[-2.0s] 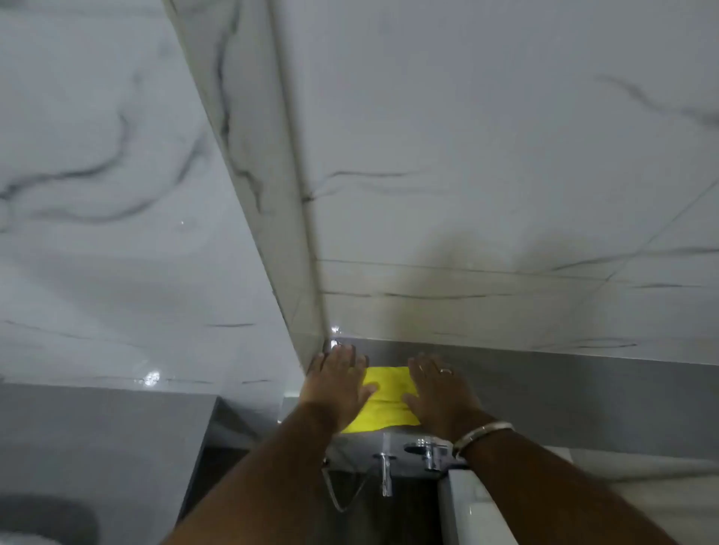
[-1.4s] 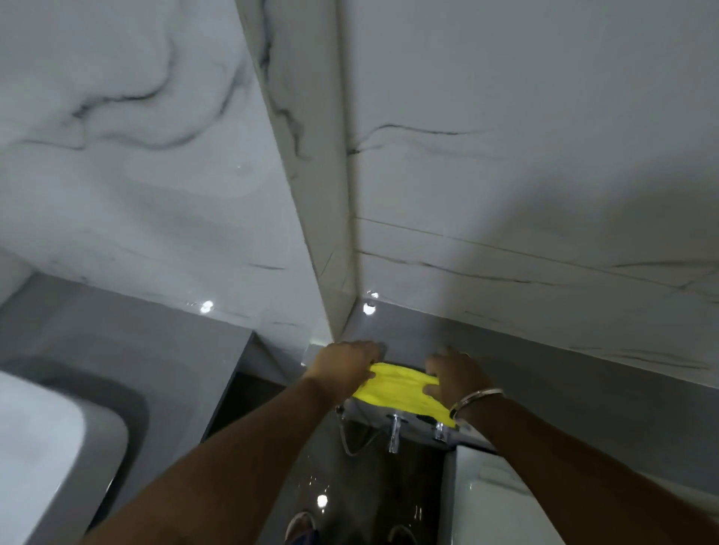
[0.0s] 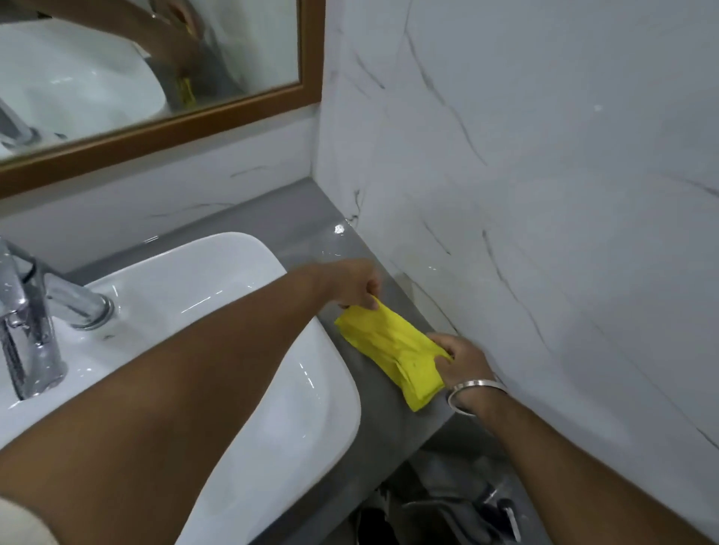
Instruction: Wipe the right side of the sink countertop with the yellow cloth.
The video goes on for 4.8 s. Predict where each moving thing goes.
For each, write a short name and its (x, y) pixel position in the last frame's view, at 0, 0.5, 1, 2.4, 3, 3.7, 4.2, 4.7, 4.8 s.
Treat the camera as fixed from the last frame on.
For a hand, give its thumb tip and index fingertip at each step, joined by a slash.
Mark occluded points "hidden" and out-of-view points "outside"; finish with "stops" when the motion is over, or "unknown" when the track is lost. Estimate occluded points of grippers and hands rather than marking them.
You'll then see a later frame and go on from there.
yellow cloth: (393, 348) (379, 326) (345, 253) (381, 330) (357, 300) (398, 353) (421, 369) (398, 390) (391, 416)
left hand: (372, 304)/(369, 302) (325, 296)/(296, 243) (322, 303)/(288, 237) (329, 326)/(338, 258) (329, 322)/(340, 240) (327, 325)/(333, 239) (329, 326)/(337, 238) (329, 325)/(337, 244) (330, 325)/(338, 244)
right hand: (439, 361)/(425, 339) (385, 351)/(377, 318) (335, 258)/(326, 238) (373, 342)/(350, 311) (336, 318)/(327, 274) (394, 364)/(371, 330) (395, 377)/(397, 347) (373, 423)/(365, 382) (382, 444)/(358, 408)

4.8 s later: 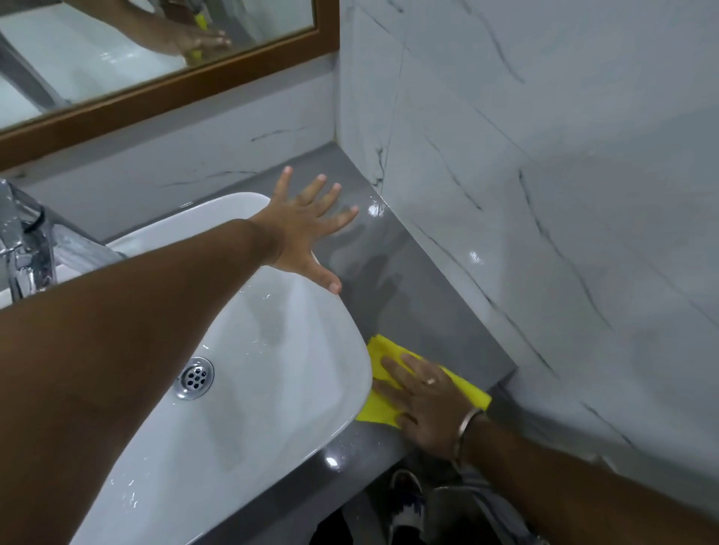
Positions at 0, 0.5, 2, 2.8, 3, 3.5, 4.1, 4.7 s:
yellow cloth: (413, 390) (420, 377) (439, 374) outside (342, 466) (321, 488) (310, 488) outside
left hand: (342, 286)/(355, 202) (333, 403)/(297, 336) (291, 427)/(238, 376) outside stops
right hand: (403, 418)/(377, 380) (413, 388)/(404, 347) (432, 393)/(424, 353) outside (301, 503)/(306, 452) (309, 507)/(311, 443) (319, 496)/(326, 455) outside

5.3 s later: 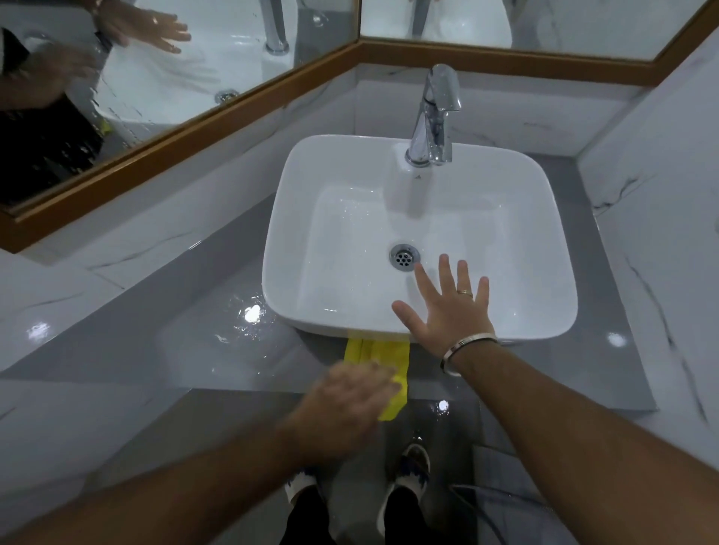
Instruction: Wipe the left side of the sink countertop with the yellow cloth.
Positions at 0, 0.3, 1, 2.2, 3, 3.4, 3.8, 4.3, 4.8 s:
yellow cloth: (377, 371) (338, 372) (229, 337) (257, 309) (83, 372) (210, 355) (289, 368) (290, 363) (294, 358)
left hand: (374, 404)/(389, 375) (343, 397)/(349, 371) (263, 338)/(257, 311) (274, 306)/(272, 286) (102, 353)/(80, 344) (213, 353)/(190, 326) (298, 346)/(266, 328) (317, 351)/(291, 342) (247, 405)/(263, 370)
right hand: (400, 303)/(422, 263) (402, 299)/(418, 267) (340, 296)/(350, 273) (341, 299)/(344, 282) (342, 303)/(348, 284) (342, 302)/(347, 281) (344, 303)/(348, 278) (345, 301)/(349, 273) (280, 400)/(271, 381)

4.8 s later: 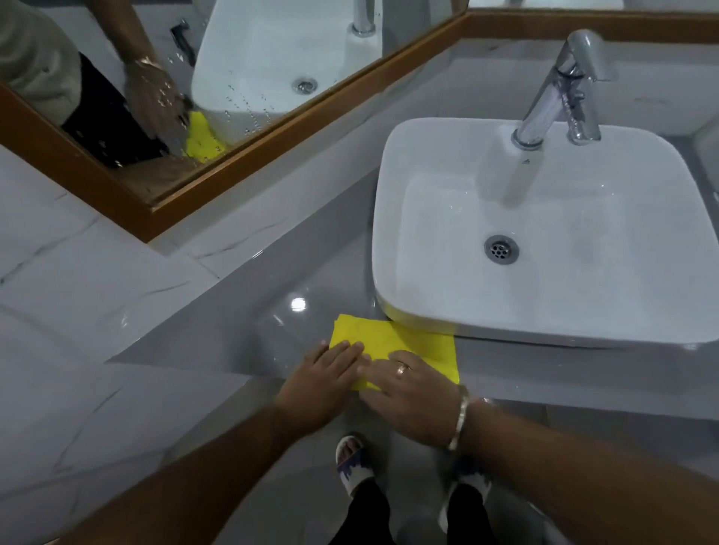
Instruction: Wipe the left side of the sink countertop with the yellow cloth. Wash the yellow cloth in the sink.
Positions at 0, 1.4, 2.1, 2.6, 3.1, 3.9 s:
yellow cloth: (395, 353) (558, 227) (563, 243) (533, 227) (564, 212) outside
left hand: (346, 399)/(361, 364) (512, 212)/(499, 209) (597, 258)/(584, 260) (511, 237)/(506, 237) (564, 243)/(540, 214) outside
right hand: (388, 396)/(377, 376) (560, 253)/(585, 252) (565, 219)/(561, 221) (534, 239)/(553, 234) (580, 227)/(590, 205) outside

